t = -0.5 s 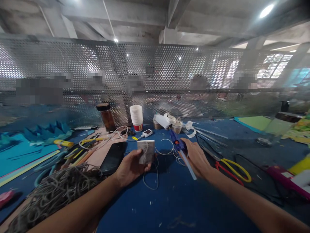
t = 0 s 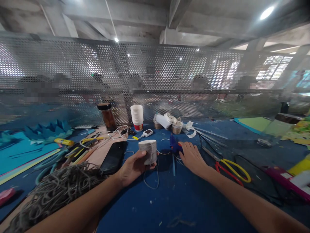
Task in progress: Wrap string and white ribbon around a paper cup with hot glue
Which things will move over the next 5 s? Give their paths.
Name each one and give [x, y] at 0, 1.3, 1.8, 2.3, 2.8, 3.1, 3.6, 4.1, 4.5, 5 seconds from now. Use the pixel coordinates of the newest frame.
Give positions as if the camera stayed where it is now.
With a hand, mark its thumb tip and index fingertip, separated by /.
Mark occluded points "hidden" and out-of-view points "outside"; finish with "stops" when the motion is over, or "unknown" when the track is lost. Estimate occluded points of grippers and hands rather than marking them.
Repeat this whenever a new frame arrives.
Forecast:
length of grey string: [152, 177] [157, 172] stops
left hand: [146, 152]/[154, 149] [148, 154]/[157, 149] [154, 156]/[159, 151] [154, 156]/[160, 151] [154, 157]/[160, 152] [154, 158]/[160, 152] [154, 158]/[160, 152] [152, 158]/[160, 153] stops
right hand: [182, 151]/[179, 144] [161, 145]/[162, 148] stops

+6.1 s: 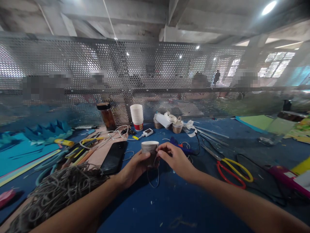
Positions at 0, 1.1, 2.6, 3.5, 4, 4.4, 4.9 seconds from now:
blue hot glue gun: [175, 146] [174, 148] [175, 156] [177, 156] [168, 167] [165, 174] [178, 156]
length of grey string: [157, 172] [154, 176] [154, 176] [154, 175] [155, 178] [155, 180] [153, 175]
left hand: [150, 153]/[157, 149] [153, 154]/[153, 149] [151, 158]/[155, 150] [154, 156]/[154, 151] [160, 164]/[158, 149] [160, 166]/[158, 146] [154, 158]/[155, 151]
right hand: [159, 151]/[157, 151] [177, 144]/[175, 142] [170, 160]/[172, 159] [172, 161]/[173, 160] [163, 175]/[158, 161] [162, 183]/[155, 164] [172, 164]/[171, 165]

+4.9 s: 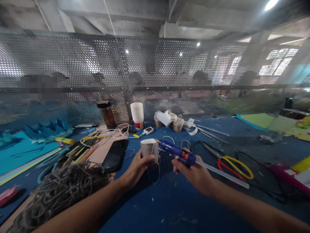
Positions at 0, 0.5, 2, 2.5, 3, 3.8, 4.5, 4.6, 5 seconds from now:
right hand: [173, 161]/[173, 162] [172, 162]/[174, 162] [173, 162]/[177, 165] [173, 161]/[178, 166] [173, 161]/[177, 165] [174, 160]/[178, 164] stops

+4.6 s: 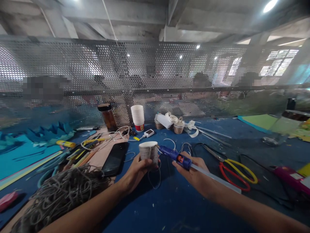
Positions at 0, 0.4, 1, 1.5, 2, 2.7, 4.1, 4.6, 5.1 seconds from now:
blue hot glue gun: [178, 158] [179, 157] [179, 156] [179, 155] [182, 149] [174, 148] [174, 151] stops
left hand: [152, 159]/[156, 152] [151, 160]/[156, 152] [150, 160]/[157, 153] [150, 160]/[158, 154] [150, 159]/[156, 152] [151, 154]/[153, 144] [156, 157]/[160, 153] stops
right hand: [175, 163]/[180, 167] [175, 162]/[179, 166] [176, 162]/[175, 163] [175, 160]/[177, 163] [178, 152]/[179, 150] [183, 152]/[178, 146] [160, 148]/[161, 151] [162, 146]/[164, 149] [162, 147]/[164, 150]

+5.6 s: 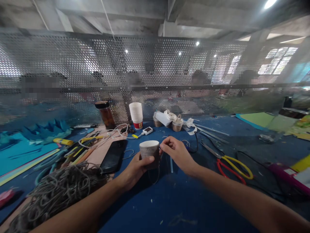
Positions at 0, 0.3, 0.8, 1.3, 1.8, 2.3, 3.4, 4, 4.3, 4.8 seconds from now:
blue hot glue gun: [172, 148] [172, 148] [172, 148] [172, 148] [172, 148] [172, 148] [171, 146] [171, 145] [177, 140] [177, 160]
left hand: [155, 158]/[159, 150] [155, 158]/[160, 151] [155, 158]/[160, 151] [154, 159]/[160, 149] [152, 159]/[160, 148] [150, 157]/[158, 149] [146, 149]/[154, 147] [146, 148]/[155, 150] [148, 150]/[153, 147] [152, 154]/[153, 149]
right hand: [160, 145]/[162, 147] [161, 145]/[162, 147] [161, 144]/[162, 147] [161, 144]/[162, 147] [160, 144]/[161, 148] [162, 141]/[160, 146] [168, 144]/[168, 142] [178, 147]/[175, 142] [177, 142]/[176, 139] [170, 166]/[170, 162]

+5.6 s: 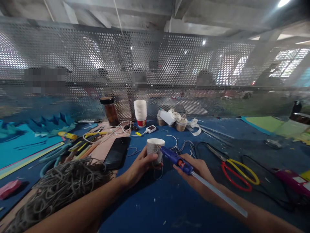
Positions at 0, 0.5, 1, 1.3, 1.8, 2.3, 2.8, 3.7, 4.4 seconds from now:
right hand: [177, 169]/[177, 167] [179, 169]/[179, 167] [178, 168]/[181, 170] [179, 168]/[181, 169] [179, 167]/[182, 169] stops

